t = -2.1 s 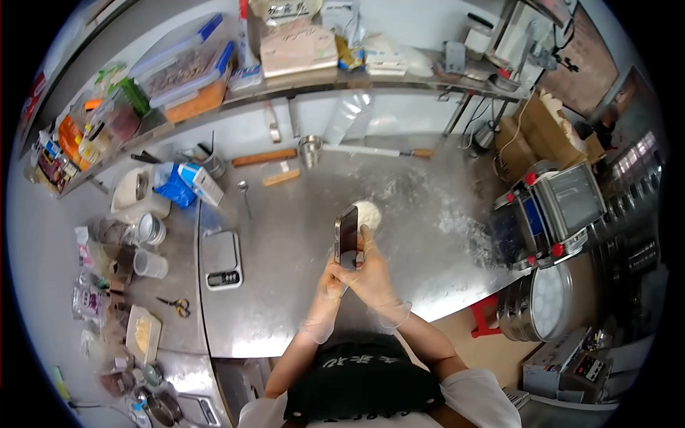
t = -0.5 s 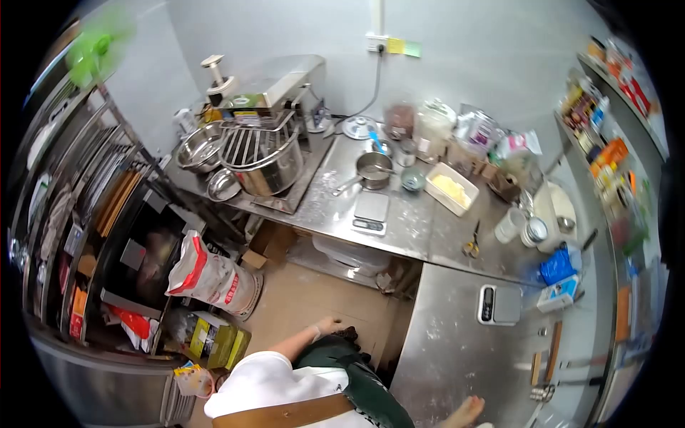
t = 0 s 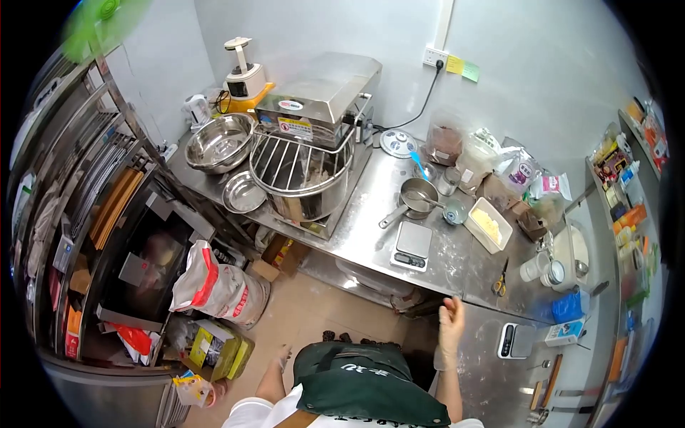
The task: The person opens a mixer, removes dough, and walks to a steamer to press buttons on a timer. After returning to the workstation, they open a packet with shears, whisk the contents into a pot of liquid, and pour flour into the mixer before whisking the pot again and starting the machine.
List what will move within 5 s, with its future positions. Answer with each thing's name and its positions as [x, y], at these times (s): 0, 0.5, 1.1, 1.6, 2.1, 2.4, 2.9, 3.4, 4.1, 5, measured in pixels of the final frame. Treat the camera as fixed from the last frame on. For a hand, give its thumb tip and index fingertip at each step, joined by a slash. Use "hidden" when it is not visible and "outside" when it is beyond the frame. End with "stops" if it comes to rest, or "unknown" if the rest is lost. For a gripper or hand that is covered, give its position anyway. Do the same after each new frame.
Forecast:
left hand: [292, 343]/[289, 343] [298, 339]/[299, 343] [306, 328]/[301, 335] [293, 317]/[287, 323] [296, 324]/[291, 330] [295, 318]/[289, 323] [296, 323]/[290, 329] [295, 318]/[288, 323] [294, 316]/[288, 322] unknown
right hand: [442, 309]/[454, 297] [395, 256]/[396, 245] [378, 211]/[376, 203] [304, 85]/[307, 73] [299, 86]/[301, 73] [299, 86]/[301, 74] unknown

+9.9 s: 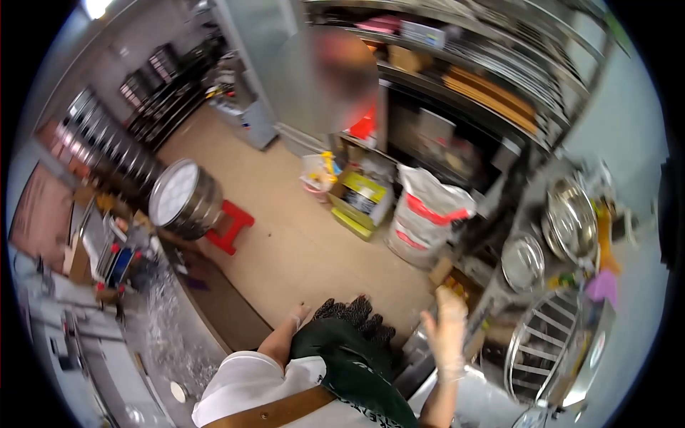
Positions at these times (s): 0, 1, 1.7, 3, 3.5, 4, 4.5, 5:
left hand: [312, 308]/[303, 302] [235, 211]/[242, 215] [186, 138]/[190, 139] [163, 117]/[165, 119] [167, 112]/[167, 113] [158, 103]/[159, 104] stops
right hand: [424, 319]/[442, 294] [326, 182]/[332, 183] [250, 123]/[254, 124] [194, 87]/[195, 89] [178, 71]/[180, 74] [173, 61]/[176, 63] stops

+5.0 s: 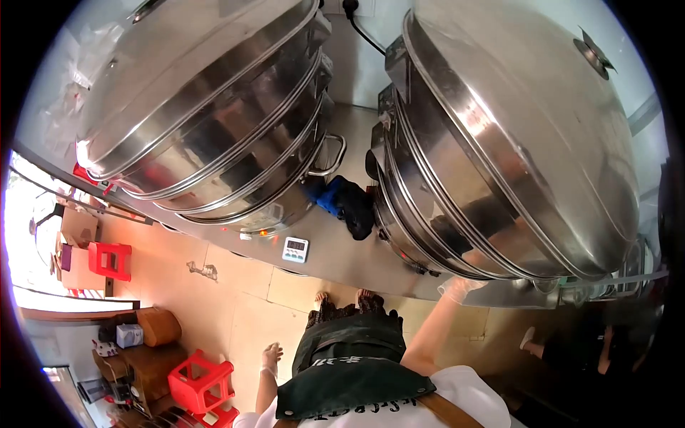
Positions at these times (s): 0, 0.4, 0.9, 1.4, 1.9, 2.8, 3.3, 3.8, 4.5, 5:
left hand: [277, 344]/[279, 344] [280, 344]/[283, 345] [284, 334]/[286, 334] [283, 335]/[285, 336] [285, 339]/[287, 340] [284, 336]/[286, 336] [283, 333]/[286, 334] [280, 330]/[283, 330] [283, 325]/[285, 326] [284, 336]/[287, 338]
right hand: [486, 268]/[491, 252] [488, 266]/[491, 250] [495, 262]/[502, 247] [491, 259]/[499, 244] [491, 263]/[501, 242] [490, 273]/[488, 263] [422, 267]/[416, 264] [421, 265]/[416, 262] [423, 263]/[417, 259] [389, 282]/[388, 277]

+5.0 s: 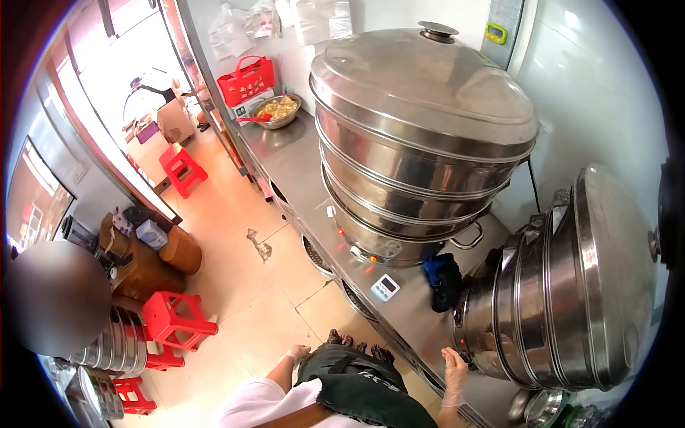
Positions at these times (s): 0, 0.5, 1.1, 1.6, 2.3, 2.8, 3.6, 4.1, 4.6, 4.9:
left hand: [312, 347]/[311, 350] [316, 341]/[314, 345] [370, 330]/[364, 333] [380, 336]/[374, 337] [331, 336]/[330, 333] [326, 351]/[324, 346] [325, 357]/[324, 355] [322, 354]/[321, 356] stops
right hand: [449, 353]/[448, 350] [441, 354]/[443, 350] [433, 383]/[438, 379] [430, 410]/[436, 405] [521, 401]/[523, 396] [522, 381]/[527, 377] [523, 367]/[537, 373] [522, 375]/[529, 368] stops

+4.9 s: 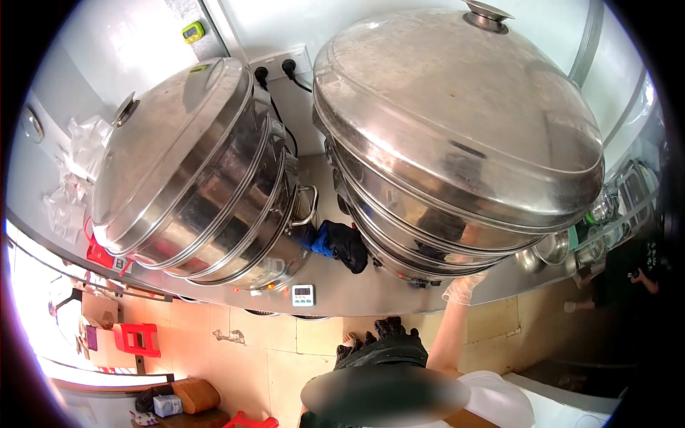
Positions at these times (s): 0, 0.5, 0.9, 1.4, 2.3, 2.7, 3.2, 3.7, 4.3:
right hand: [473, 260]/[478, 246] [474, 255]/[482, 244] [475, 260]/[480, 245] [480, 261]/[482, 242] [489, 251]/[489, 229] unknown

